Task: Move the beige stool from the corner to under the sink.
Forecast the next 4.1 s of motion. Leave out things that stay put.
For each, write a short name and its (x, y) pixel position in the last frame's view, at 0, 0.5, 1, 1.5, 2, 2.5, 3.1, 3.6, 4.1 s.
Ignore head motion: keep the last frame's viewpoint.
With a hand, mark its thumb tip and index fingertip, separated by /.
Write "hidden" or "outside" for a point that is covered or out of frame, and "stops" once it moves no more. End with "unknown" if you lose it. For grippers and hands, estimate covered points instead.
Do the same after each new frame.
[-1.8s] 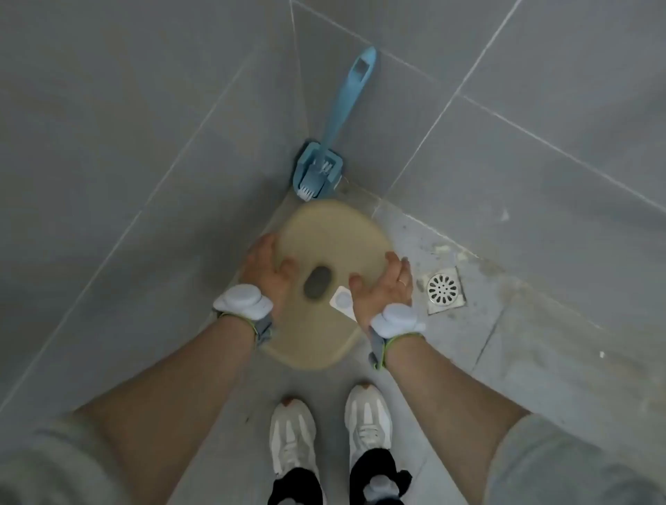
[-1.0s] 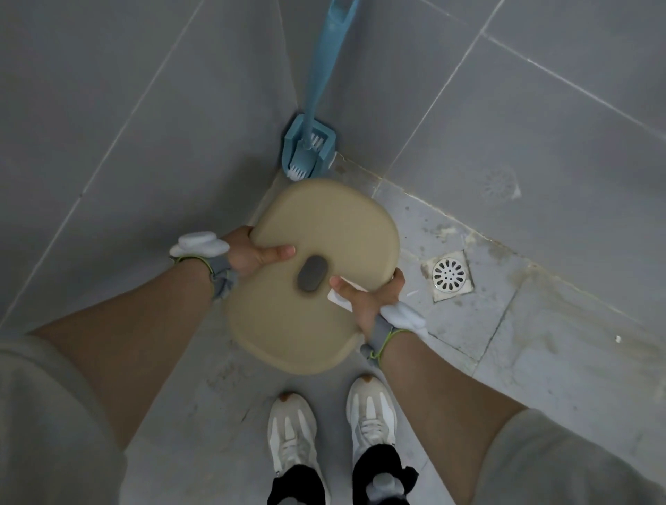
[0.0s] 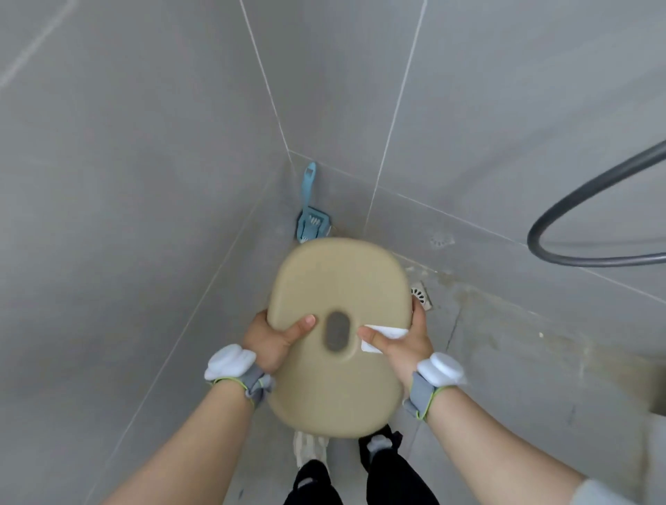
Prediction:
beige plastic stool: (337, 335) (328, 462) outside hidden hidden hidden hidden hidden hidden
left hand: (312, 315)/(290, 312) (290, 432)/(260, 400) outside unknown
right hand: (360, 330)/(404, 297) (365, 475)/(443, 410) unknown

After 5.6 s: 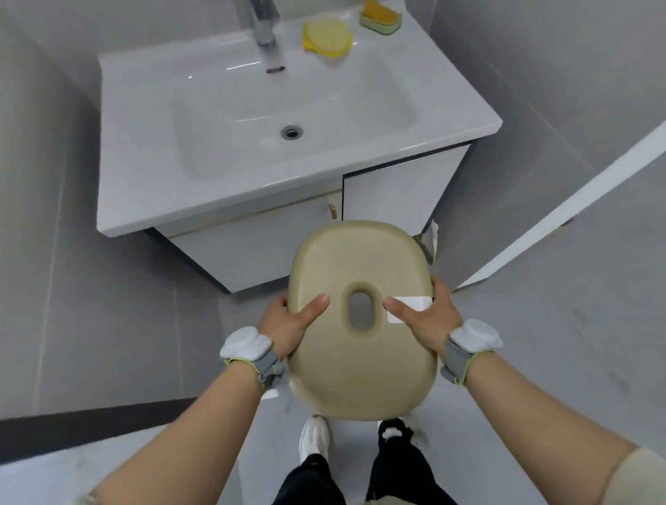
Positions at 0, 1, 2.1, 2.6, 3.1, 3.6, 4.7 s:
beige plastic stool: (361, 315) (325, 302) (323, 308) (320, 308) (314, 308) stops
left hand: (330, 294)/(306, 301) (301, 304)/(284, 312) (308, 303)/(298, 312) (305, 289)/(286, 282) (290, 289)/(278, 285) (284, 314)/(271, 321) (284, 302)/(272, 308)
right hand: (384, 297)/(419, 272) (335, 297)/(358, 275) (329, 299)/(342, 285) (332, 313)/(349, 289) (325, 300)/(333, 281) (318, 298)/(315, 285) (326, 293)/(336, 278)

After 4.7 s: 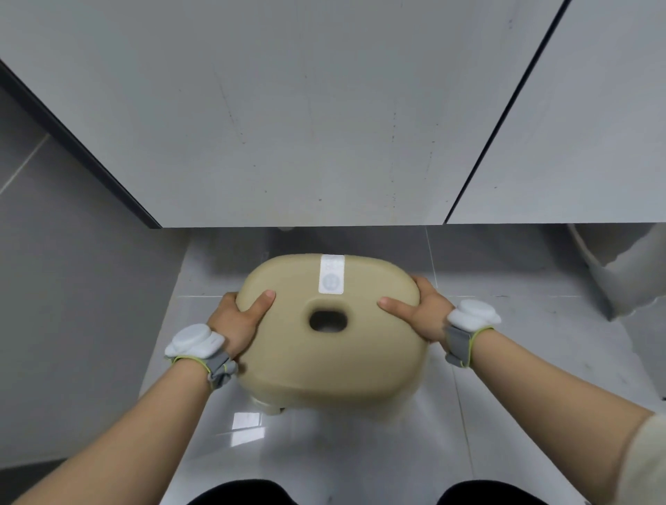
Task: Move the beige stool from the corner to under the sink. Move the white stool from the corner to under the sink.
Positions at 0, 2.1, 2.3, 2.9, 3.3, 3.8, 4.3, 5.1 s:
beige plastic stool: (329, 331) hidden (325, 262) (321, 257) hidden hidden hidden hidden

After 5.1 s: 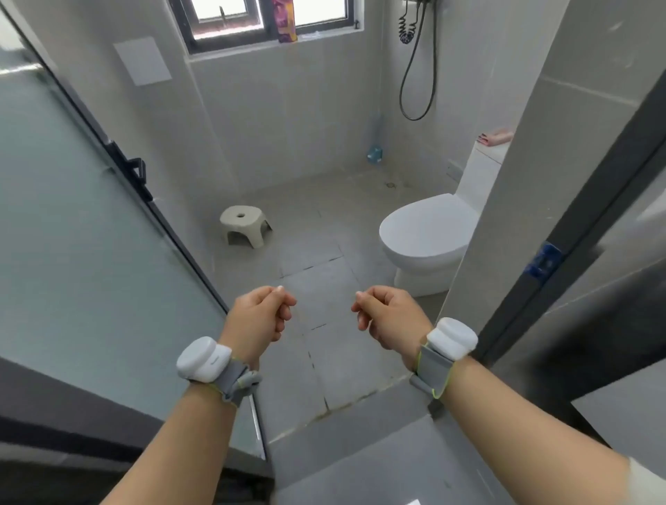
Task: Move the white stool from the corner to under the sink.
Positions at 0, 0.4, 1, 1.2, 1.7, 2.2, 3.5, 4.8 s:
left hand: (280, 288)/(293, 304) (267, 217)/(279, 226) (243, 149)/(252, 152) (232, 137)/(240, 139) (213, 111)/(220, 112) (197, 107)/(204, 107) (223, 187)/(222, 190) (231, 199)/(224, 203)
right hand: (357, 292)/(356, 312) (323, 211)/(322, 223) (284, 138)/(284, 144) (271, 130)/(270, 133) (246, 106)/(245, 107) (227, 100)/(227, 101) (241, 187)/(243, 189) (246, 197)/(263, 199)

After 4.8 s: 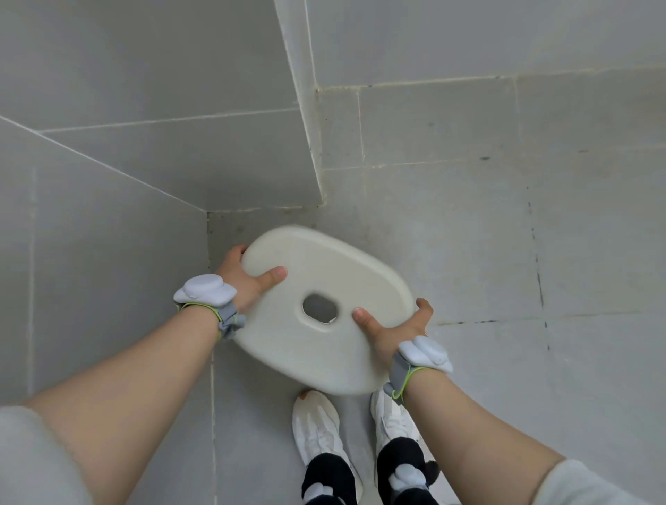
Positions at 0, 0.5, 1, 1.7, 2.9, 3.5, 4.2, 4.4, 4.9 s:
white plastic stool: (322, 310) (442, 349) hidden hidden hidden hidden hidden hidden hidden
left hand: (284, 267)/(253, 247) (350, 265)/(253, 228) unknown
right hand: (354, 306)/(417, 296) outside unknown

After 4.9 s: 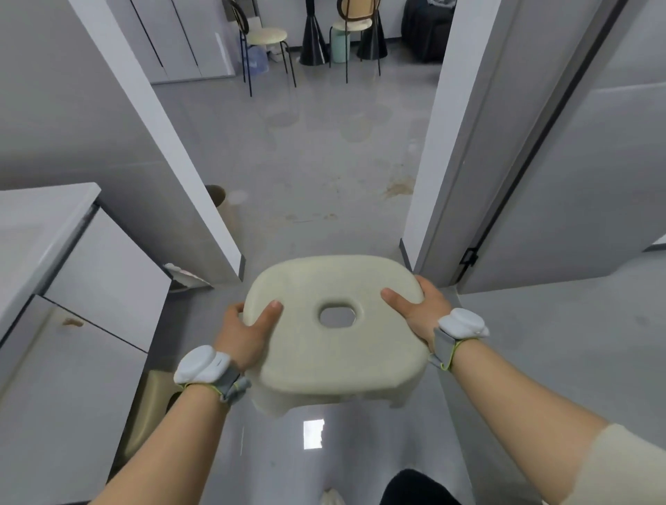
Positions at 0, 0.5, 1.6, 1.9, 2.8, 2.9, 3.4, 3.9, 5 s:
white plastic stool: (337, 327) (343, 234) (191, 206) (163, 224) (190, 307) (194, 313) (202, 330) (199, 336) (191, 334)
left hand: (277, 300)/(251, 301) (293, 223)/(273, 239) (146, 218)/(137, 245) (127, 244)/(123, 271) (168, 328)/(164, 345) (174, 334)/(170, 351) (186, 348)/(184, 364) (182, 354)/(181, 370) (198, 336)/(172, 351)
right hand: (382, 288)/(402, 277) (363, 194)/(373, 192) (188, 175)/(191, 172) (151, 193)/(156, 194) (180, 285)/(180, 278) (184, 292)/(183, 284) (191, 312)/(189, 305) (187, 318)/(186, 312) (191, 322)/(180, 312)

